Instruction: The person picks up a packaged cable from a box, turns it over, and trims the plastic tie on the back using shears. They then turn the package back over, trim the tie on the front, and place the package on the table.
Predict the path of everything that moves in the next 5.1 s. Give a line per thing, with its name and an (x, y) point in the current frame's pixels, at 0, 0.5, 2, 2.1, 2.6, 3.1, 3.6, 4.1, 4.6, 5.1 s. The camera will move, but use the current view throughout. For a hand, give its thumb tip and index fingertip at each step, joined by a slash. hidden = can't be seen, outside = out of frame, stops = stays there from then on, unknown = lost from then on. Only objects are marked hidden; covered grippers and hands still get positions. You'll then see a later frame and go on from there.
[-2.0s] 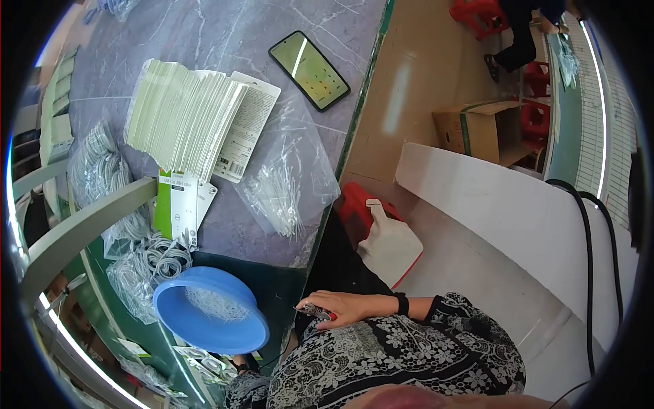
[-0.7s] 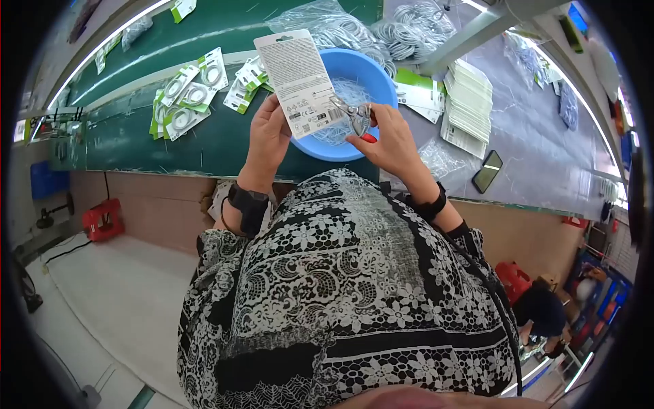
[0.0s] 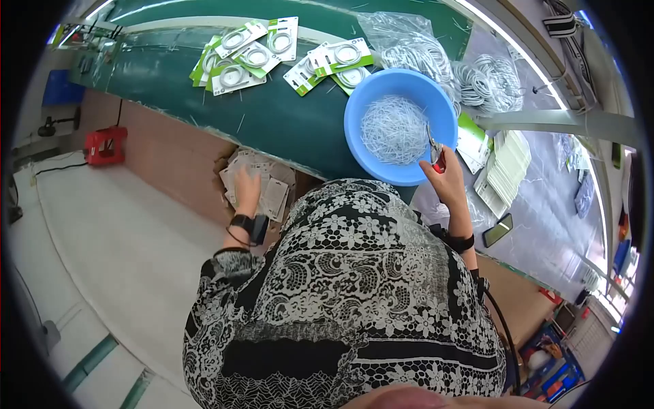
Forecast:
red-handled shears: (435, 152) (441, 166) (428, 151) (433, 157) (428, 167) (411, 175) (417, 162) (414, 168) stops
white cable on green-white card: (341, 56) (346, 52) (409, 121) (421, 132) (424, 151) (410, 159) (413, 167) (405, 163) (408, 165) (392, 149)
left hand: (259, 173)/(247, 164) (340, 70)/(337, 40) (375, 104)/(408, 104) (391, 113)/(418, 113) (403, 137)/(418, 135) (396, 147)/(409, 150) (399, 156)/(411, 160) (393, 148)/(406, 153) (399, 153)/(408, 156) (385, 153)/(379, 132)
right hand: (421, 164)/(434, 150) (425, 176)/(442, 162) (424, 164)/(442, 146) (429, 168)/(446, 152) (428, 180)/(440, 167) (412, 187)/(420, 183) (416, 174)/(423, 170) (415, 181)/(422, 176) (408, 180)/(416, 174) (409, 182)/(417, 178)

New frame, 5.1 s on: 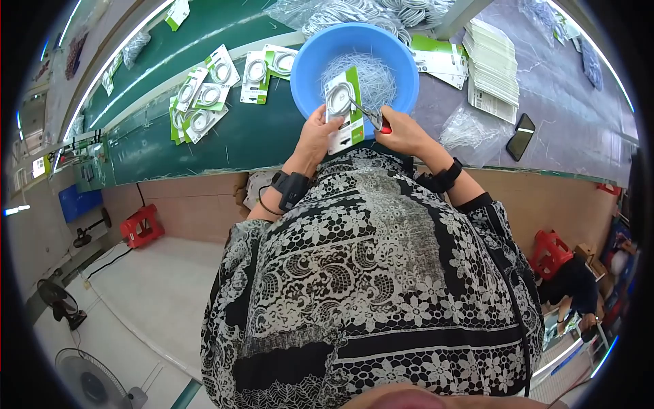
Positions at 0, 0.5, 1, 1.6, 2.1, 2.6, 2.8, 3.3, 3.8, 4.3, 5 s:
red-handled shears: (376, 119) (378, 103) (378, 101) (376, 103) (377, 104) (380, 108) (383, 84) (355, 96) (373, 89) (381, 121) (358, 111)
white cable on green-white card: (344, 108) (338, 105) (332, 99) (333, 95) (330, 97) (331, 101) (331, 102) (319, 115) (253, 213) hidden hidden
white cable on green-white card: (255, 77) (255, 77) (255, 77) (255, 77) (255, 77) (255, 77) (255, 77) (255, 77) (255, 77) (258, 71) (292, 104)
left hand: (340, 116)/(330, 99) (336, 121)/(325, 102) (329, 119)/(320, 96) (322, 120)/(319, 98) (316, 119)/(320, 97) (314, 123)/(324, 102) (316, 124)/(320, 102) (291, 145)/(297, 128) (262, 222)/(244, 209) (273, 91)/(246, 76) (260, 136)/(306, 102)
right hand: (378, 131)/(386, 123) (384, 116)/(395, 106) (385, 117)/(394, 106) (385, 119)/(392, 107) (386, 119)/(394, 109) (388, 119)/(396, 109) (367, 99)/(371, 94) (343, 100)/(341, 96) (362, 74)/(359, 81) (378, 127)/(371, 129) (359, 126)/(364, 101)

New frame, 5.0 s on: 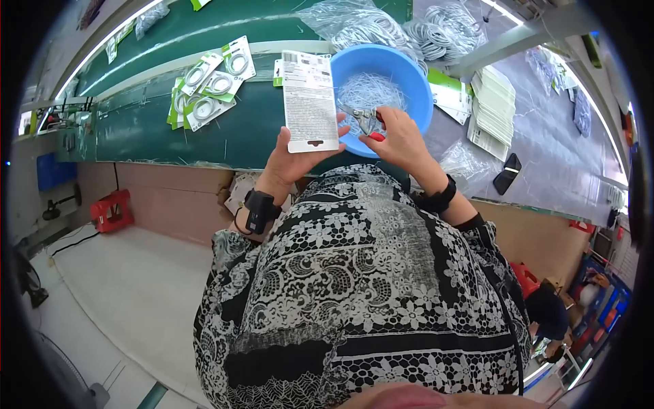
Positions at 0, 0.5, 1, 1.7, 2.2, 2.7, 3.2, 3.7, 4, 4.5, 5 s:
red-handled shears: (367, 122) (373, 106) (375, 112) (379, 130) (376, 131) (372, 131) (368, 125) (386, 125) (365, 115) (362, 114) (367, 88)
white cable on green-white card: (310, 101) (338, 114) (337, 118) (334, 114) (333, 119) (333, 123) (343, 124) (325, 115) (332, 116) (330, 113) (343, 109)
left hand: (279, 120)/(323, 103) (308, 129)/(352, 121) (305, 127)/(351, 125) (304, 113)/(348, 118) unknown
right hand: (366, 135)/(374, 113) (377, 120)/(387, 102) (378, 125)/(387, 110) (383, 141)/(393, 127) (385, 142)/(392, 134) (381, 139)/(387, 130) (375, 135)/(382, 126) (380, 137)/(390, 131) (374, 126)/(384, 116) (370, 126)/(379, 116) (352, 98)/(356, 88)

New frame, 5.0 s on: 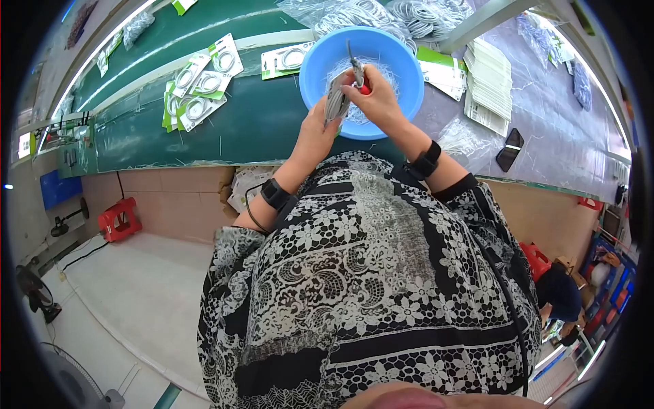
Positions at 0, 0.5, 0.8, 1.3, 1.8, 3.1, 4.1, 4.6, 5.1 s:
red-handled shears: (359, 76) (374, 75) (394, 88) (402, 124) (364, 104) (375, 113) (378, 131) (366, 125) (364, 125)
white cable on green-white card: (336, 98) (237, 157) (250, 203) hidden hidden hidden hidden hidden hidden
white cable on green-white card: (286, 60) (286, 60) (286, 60) (277, 54) (288, 104) (352, 126) (349, 128) (347, 129) (341, 124)
left hand: (338, 118)/(332, 96) (242, 177)/(234, 160) (252, 184)/(236, 169) (283, 74)/(279, 39) (258, 111)/(315, 87) (317, 102)/(358, 111) (319, 106)/(353, 112) (321, 109)/(355, 116) (324, 111)/(351, 113)
right hand: (344, 87)/(347, 76) (360, 84)/(364, 76) (380, 95)/(380, 93) (399, 125)/(386, 130) (366, 123)/(381, 102) (385, 124)/(393, 118) (387, 140)/(393, 133) (368, 136)/(378, 127) (367, 137)/(378, 130)

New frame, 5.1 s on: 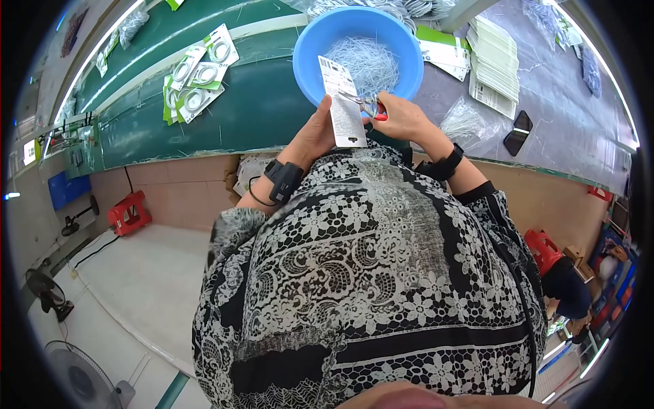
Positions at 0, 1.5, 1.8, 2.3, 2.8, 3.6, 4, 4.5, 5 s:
red-handled shears: (370, 106) (380, 89) (369, 88) (380, 80) (354, 61) (388, 69) (386, 108) (373, 81) (408, 72)
white cable on green-white card: (343, 102) (341, 92) (341, 90) (336, 86) (332, 87) hidden hidden hidden hidden
white cable on green-white card: (221, 47) (221, 47) (221, 47) (221, 47) (221, 47) (221, 47) (217, 41) (252, 51) (256, 96)
left hand: (326, 92)/(355, 94) (336, 90)/(329, 73) (340, 92)/(330, 68) (335, 93)/(325, 67) (333, 97)/(328, 66) (234, 137)/(219, 132) (231, 44)/(198, 44) (215, 65)/(255, 38) (250, 106)/(241, 84)
right hand: (373, 118)/(384, 111) (384, 100)/(397, 92) (379, 97)/(389, 87) (374, 95)/(382, 86) (340, 74)/(345, 64) (385, 71)/(382, 80) (384, 121)/(374, 116) (363, 100)/(369, 74) (394, 86)/(402, 62)

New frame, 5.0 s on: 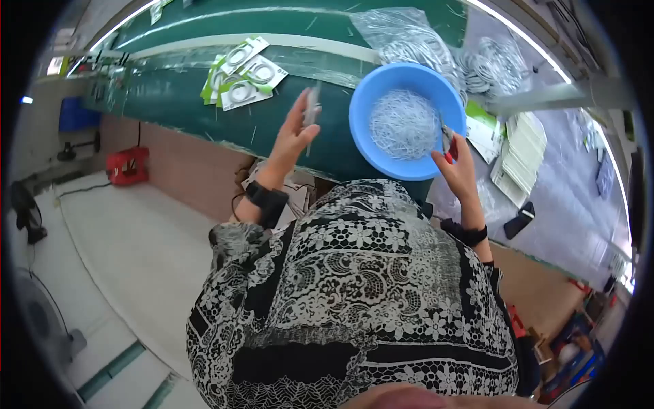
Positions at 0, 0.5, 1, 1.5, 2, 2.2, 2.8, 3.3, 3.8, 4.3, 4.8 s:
red-handled shears: (449, 144) (424, 119) (426, 130) (385, 110) (433, 139) (435, 153) (427, 158) (418, 162) (421, 175) (418, 178) (430, 171)
white cable on green-white card: (242, 55) (242, 55) (249, 53) (301, 60) (397, 107) (411, 122) (417, 138) (408, 137) (406, 132) (397, 135) (392, 124)
left hand: (308, 124)/(304, 99) (242, 160)/(220, 162) (248, 65)/(237, 45) (262, 62)/(316, 57) (371, 98)/(412, 112) (394, 113)/(422, 126) (404, 128)/(423, 142) (399, 127)/(416, 138) (393, 123)/(417, 136) (387, 131)/(407, 138) (390, 137)/(390, 125)
right hand: (433, 152)/(446, 133) (412, 133)/(422, 114) (411, 142)/(427, 125) (381, 127)/(394, 101) (432, 154)/(447, 134) (436, 164)/(448, 152) (429, 170)/(438, 165) (421, 176)/(427, 171) (423, 188)/(431, 181) (419, 193)/(426, 187) (422, 181)/(428, 179)

